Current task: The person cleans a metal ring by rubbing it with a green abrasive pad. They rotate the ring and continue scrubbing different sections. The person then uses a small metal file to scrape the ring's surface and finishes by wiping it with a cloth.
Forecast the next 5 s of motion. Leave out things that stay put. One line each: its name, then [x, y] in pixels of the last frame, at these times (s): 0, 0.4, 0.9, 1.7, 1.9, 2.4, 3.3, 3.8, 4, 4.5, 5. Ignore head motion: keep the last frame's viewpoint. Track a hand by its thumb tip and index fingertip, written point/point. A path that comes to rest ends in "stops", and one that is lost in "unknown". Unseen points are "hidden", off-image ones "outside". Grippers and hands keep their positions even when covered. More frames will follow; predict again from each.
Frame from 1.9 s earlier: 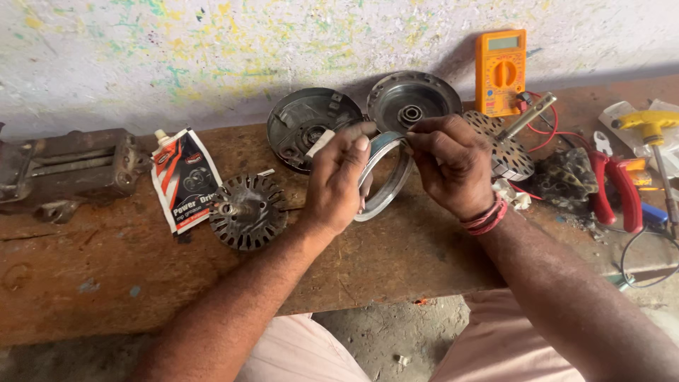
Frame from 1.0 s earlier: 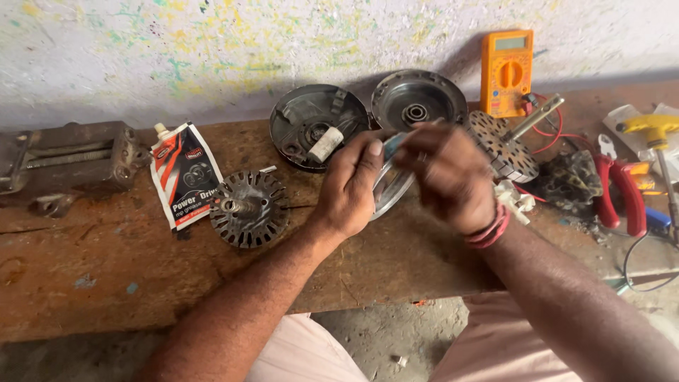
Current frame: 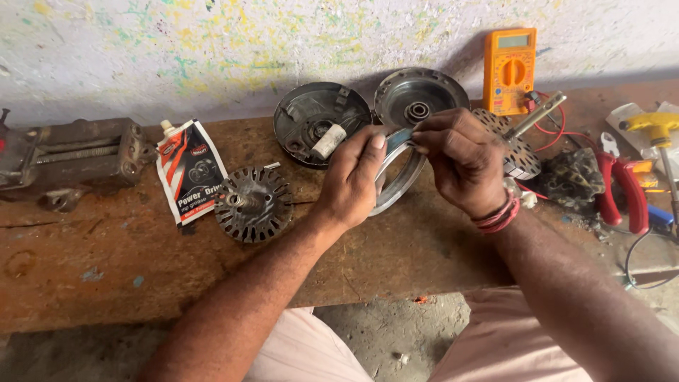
silver metal ring: [394, 172] [391, 173] [387, 174] [368, 168] [378, 177] [393, 201] [392, 215] [392, 215] [395, 211] stops
green abrasive pad: [417, 141] [414, 143] [413, 141] [418, 138] [424, 138] [422, 142] [438, 199] [428, 204] [440, 208] [425, 185] [427, 183]
left hand: [375, 138]/[399, 142] [373, 142]/[397, 145] [368, 139]/[394, 143] [357, 143]/[346, 120] [363, 145]/[359, 131] [379, 172]/[374, 154] [428, 203]/[418, 173] [425, 206]/[414, 200] [399, 182]/[391, 154] [390, 194]/[391, 166] [387, 196]/[389, 167]
right hand: [419, 140]/[413, 137] [417, 143]/[409, 139] [418, 143]/[408, 137] [426, 127]/[428, 125] [429, 128]/[433, 126] [420, 151]/[424, 141] [446, 196]/[449, 192] [435, 204]/[441, 199] [442, 207]/[460, 214] [430, 186]/[449, 193] [429, 184]/[449, 188]

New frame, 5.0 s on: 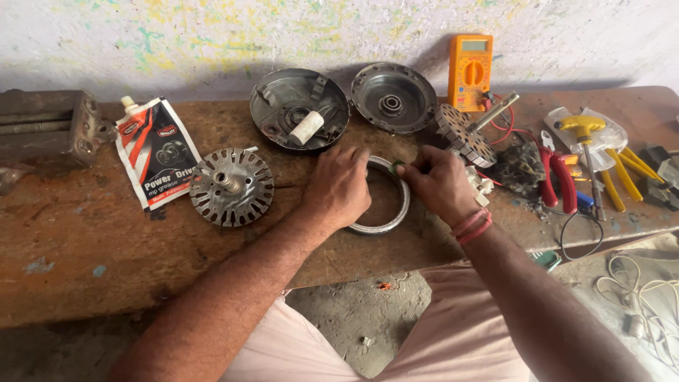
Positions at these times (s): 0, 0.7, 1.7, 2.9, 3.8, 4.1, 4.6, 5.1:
green abrasive pad: [398, 168] [406, 195] [402, 193] [389, 161] [356, 160] [335, 170] [316, 165] [323, 183]
left hand: [360, 180]/[363, 152] [358, 182]/[363, 148] [359, 183]/[362, 153] [363, 178]/[362, 155] [365, 173]/[378, 145] [342, 179]/[353, 162] [314, 175]/[317, 162] [323, 193]/[314, 188]
right hand: [400, 168]/[417, 172] [410, 196]/[426, 200] [409, 194]/[423, 196] [392, 162]/[412, 163] [371, 165]/[374, 161] [349, 170]/[351, 163] [347, 135]/[345, 133] [355, 167]/[345, 151]

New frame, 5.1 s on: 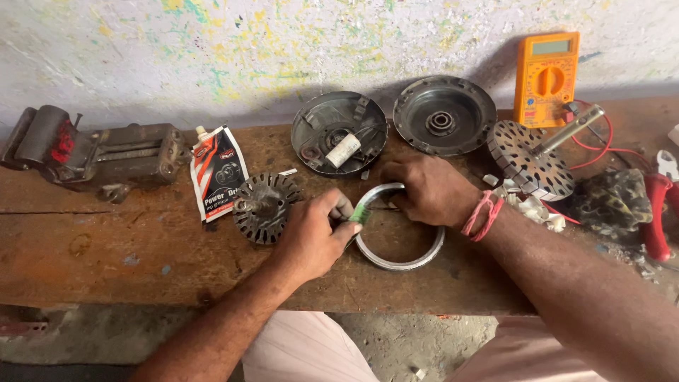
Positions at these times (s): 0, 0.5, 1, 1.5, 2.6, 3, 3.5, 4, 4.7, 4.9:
green abrasive pad: [359, 214] [347, 203] [358, 197] [360, 190] [372, 192] [368, 192] [367, 193] [370, 189] [350, 217] [367, 197]
left hand: [357, 225]/[349, 219] [343, 215]/[346, 210] [366, 201]/[354, 204] [367, 192]/[355, 193] [383, 191]/[367, 194] [381, 190]/[367, 192] [379, 193]/[365, 191] [383, 193]/[369, 193] [360, 220]/[346, 222] [379, 202]/[366, 191]
right hand: [394, 199]/[383, 183] [384, 198]/[382, 181] [389, 198]/[386, 182] [388, 197]/[382, 181] [381, 212]/[388, 193] stops

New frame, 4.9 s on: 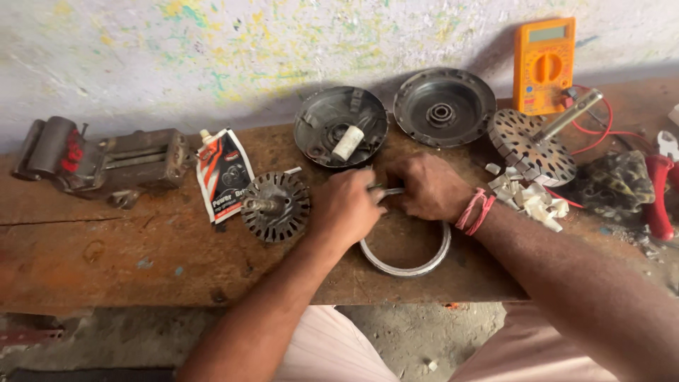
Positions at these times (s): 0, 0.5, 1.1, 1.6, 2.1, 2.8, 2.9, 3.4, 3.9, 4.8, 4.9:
silver metal ring: [405, 231] [406, 224] [420, 219] [420, 223] [420, 224] [419, 227] [424, 224] [421, 229] [424, 232] [423, 229] [419, 234]
green abrasive pad: [373, 190] [373, 194] [371, 214] [369, 216] [374, 213] [389, 186] [387, 187] [382, 187] [388, 196] [384, 199] [371, 220]
left hand: [386, 195]/[372, 184] [384, 198]/[366, 198] [379, 219]/[364, 220] [380, 221]/[359, 226] [381, 219]/[361, 226] [404, 188]/[385, 186] [401, 191]/[382, 194] [396, 185]/[381, 185] [401, 199]/[382, 204] [392, 208]/[375, 212] [386, 218]/[366, 225]
right hand: [386, 203]/[383, 185] [397, 196]/[407, 182] [402, 194]/[415, 177] [402, 200]/[415, 178] [399, 204]/[415, 182] [404, 202]/[413, 185] [402, 203]/[416, 184] [397, 207]/[404, 186] [401, 205]/[406, 188] stops

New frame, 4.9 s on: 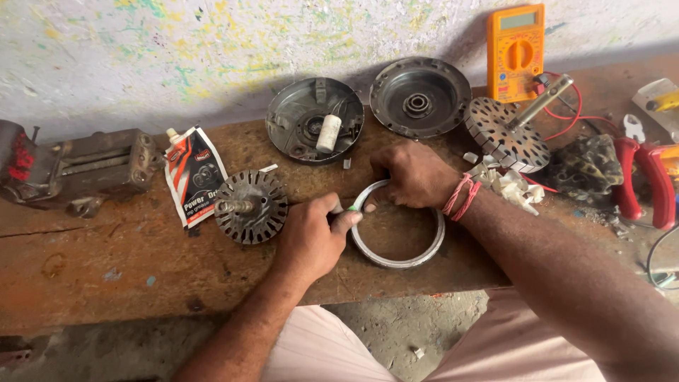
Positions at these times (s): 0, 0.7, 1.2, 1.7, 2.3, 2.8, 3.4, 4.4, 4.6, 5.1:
silver metal ring: [398, 223] [399, 217] [398, 219] [398, 219] [401, 217] stops
green abrasive pad: [349, 211] [374, 172] [385, 123] [366, 149] [430, 181] [432, 171] [404, 165] [415, 173] [445, 185] [428, 183]
left hand: [364, 208]/[345, 216] [380, 173]/[369, 168] [386, 127]/[372, 128] [380, 155]/[370, 147] [391, 194]/[381, 173] [391, 189]/[381, 173] [389, 192]/[383, 161] stops
right hand: [382, 192]/[387, 176] [382, 190]/[368, 165] [382, 171]/[378, 145] [392, 151]/[383, 138] [439, 180]/[437, 175] [426, 175]/[435, 170] [403, 167]/[417, 164] [414, 170]/[421, 164] [443, 186]/[458, 186] [429, 185]/[439, 183]

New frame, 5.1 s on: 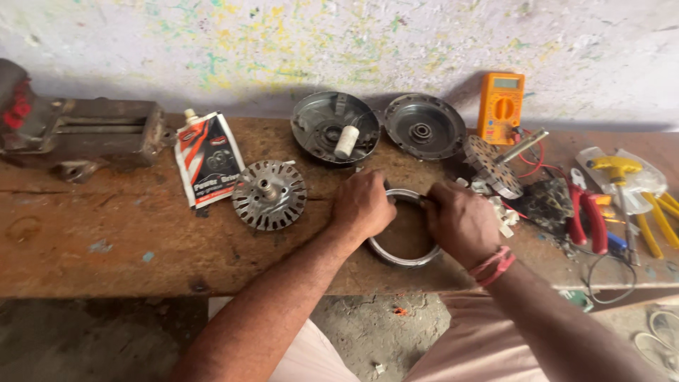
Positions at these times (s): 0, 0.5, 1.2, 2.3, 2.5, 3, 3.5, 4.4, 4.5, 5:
green abrasive pad: [425, 201] [422, 198] [409, 194] [394, 197] hidden hidden hidden hidden [390, 198] [392, 193]
right hand: [426, 202]/[434, 201] [428, 201]/[434, 201] [409, 189]/[420, 195] [399, 203]/[406, 194] [410, 199]/[422, 199] [411, 198]/[421, 198] [404, 202]/[411, 196] [408, 198]/[417, 196] [396, 201]/[401, 192] [398, 204]/[399, 190]

